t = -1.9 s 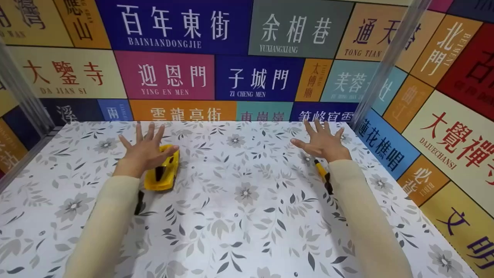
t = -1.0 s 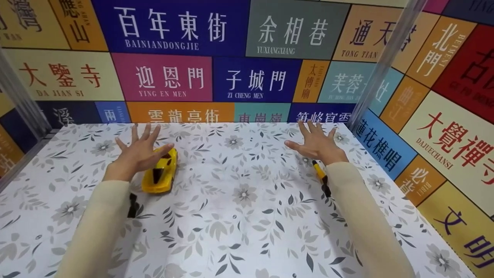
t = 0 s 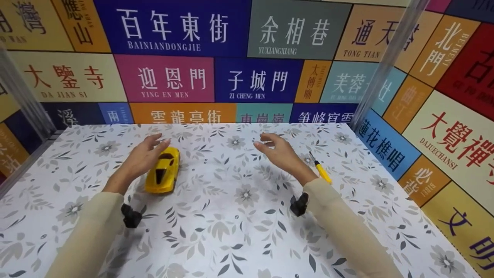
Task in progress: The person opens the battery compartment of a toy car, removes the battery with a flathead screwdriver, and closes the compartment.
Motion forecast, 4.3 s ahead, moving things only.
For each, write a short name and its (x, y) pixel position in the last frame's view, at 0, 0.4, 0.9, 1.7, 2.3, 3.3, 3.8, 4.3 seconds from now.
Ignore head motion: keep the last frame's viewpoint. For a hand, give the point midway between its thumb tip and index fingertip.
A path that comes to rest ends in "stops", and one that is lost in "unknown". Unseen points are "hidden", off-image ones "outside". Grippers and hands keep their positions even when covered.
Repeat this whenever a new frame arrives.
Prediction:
yellow toy car: (163, 170) (163, 170) (163, 170) (163, 170) (162, 172) (170, 172) (182, 171) (198, 173)
left hand: (170, 132) (166, 133) (159, 135) (162, 141) (161, 149) (165, 149) (172, 149) (188, 149)
right hand: (261, 136) (234, 148) (208, 158) (187, 172) (179, 174) (187, 175) (199, 176) (214, 178)

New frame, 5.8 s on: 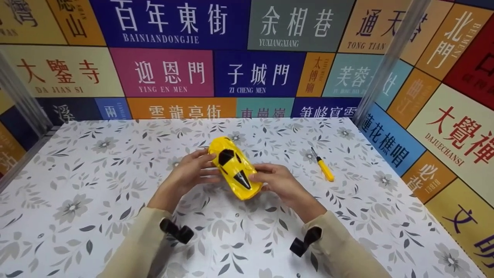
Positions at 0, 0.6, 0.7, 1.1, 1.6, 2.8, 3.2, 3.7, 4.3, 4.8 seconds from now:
yellow toy car: (235, 168) (241, 167) (242, 168) (246, 167) (253, 177) (261, 162) (258, 152) (255, 146) (251, 153) (245, 157)
black battery cover: hidden hidden hidden hidden hidden hidden hidden (257, 149) (254, 154) (248, 158)
left hand: (218, 149) (219, 152) (218, 152) (222, 152) (230, 159) (237, 155) (232, 148) (226, 142) (223, 140) (217, 141)
right hand: (254, 168) (263, 165) (263, 164) (269, 158) (274, 159) (286, 150) (291, 139) (286, 137) (284, 143) (279, 147)

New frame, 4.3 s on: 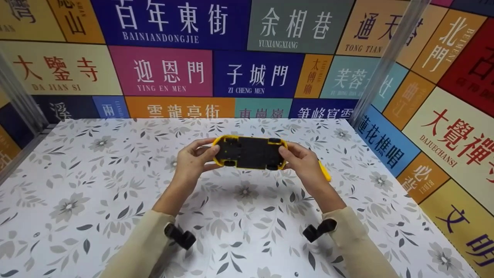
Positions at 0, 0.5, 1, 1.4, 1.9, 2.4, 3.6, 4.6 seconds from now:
yellow toy car: (250, 153) (244, 156) (243, 156) (240, 159) (240, 157) (236, 159) (244, 171) (248, 177)
black battery cover: (253, 154) (247, 157) (246, 156) (242, 159) (242, 158) (237, 159) (245, 173) (249, 178)
left hand: (223, 139) (216, 141) (218, 142) (222, 142) (227, 146) (225, 148) (236, 157) (240, 163)
right hand: (283, 143) (277, 147) (273, 152) (266, 158) (264, 159) (260, 164) (259, 162) (261, 171)

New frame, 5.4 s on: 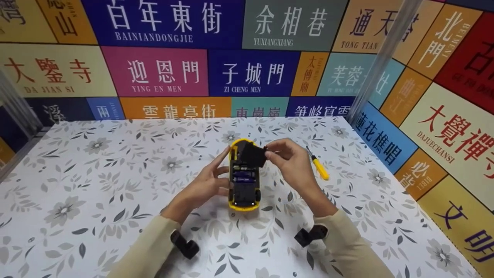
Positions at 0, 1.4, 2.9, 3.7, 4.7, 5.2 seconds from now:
yellow toy car: (244, 175) (237, 170) (237, 171) (235, 178) stops
black battery cover: (253, 156) (278, 155) (282, 162) stops
left hand: (235, 161) (228, 158) (228, 159) (225, 167) stops
right hand: (271, 148) (294, 147) (303, 151) (326, 151) (324, 165) (325, 167)

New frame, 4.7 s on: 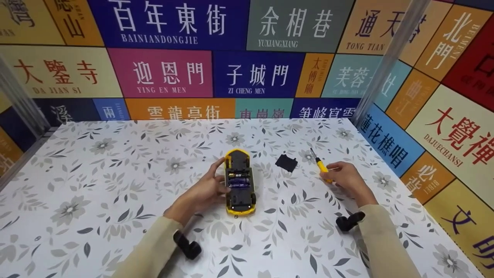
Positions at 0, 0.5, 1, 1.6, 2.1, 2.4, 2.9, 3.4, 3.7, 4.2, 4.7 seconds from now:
yellow-handled screwdriver: (321, 164) (319, 165) (319, 158) (310, 145) (302, 149) (293, 153) (282, 158) (278, 161) (273, 164) (271, 165) (269, 166)
right hand: (328, 167) (329, 170) (332, 155) (324, 137) (315, 136) (304, 143) (294, 149) (292, 150) (290, 155) (288, 158) (286, 160)

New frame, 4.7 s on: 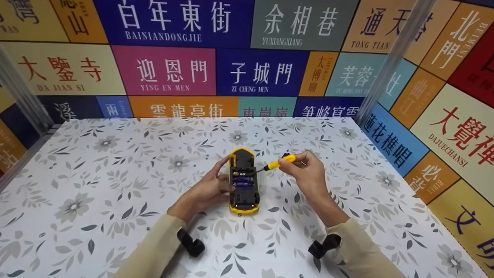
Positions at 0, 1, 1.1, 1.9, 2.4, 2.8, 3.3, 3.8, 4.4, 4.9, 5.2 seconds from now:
yellow-handled screwdriver: (273, 164) (265, 162) (266, 163) (274, 162) (282, 156) (277, 160) (274, 163) (270, 165) stops
right hand: (290, 158) (275, 155) (278, 155) (290, 152) (298, 146) (292, 150) (288, 153) (284, 156) stops

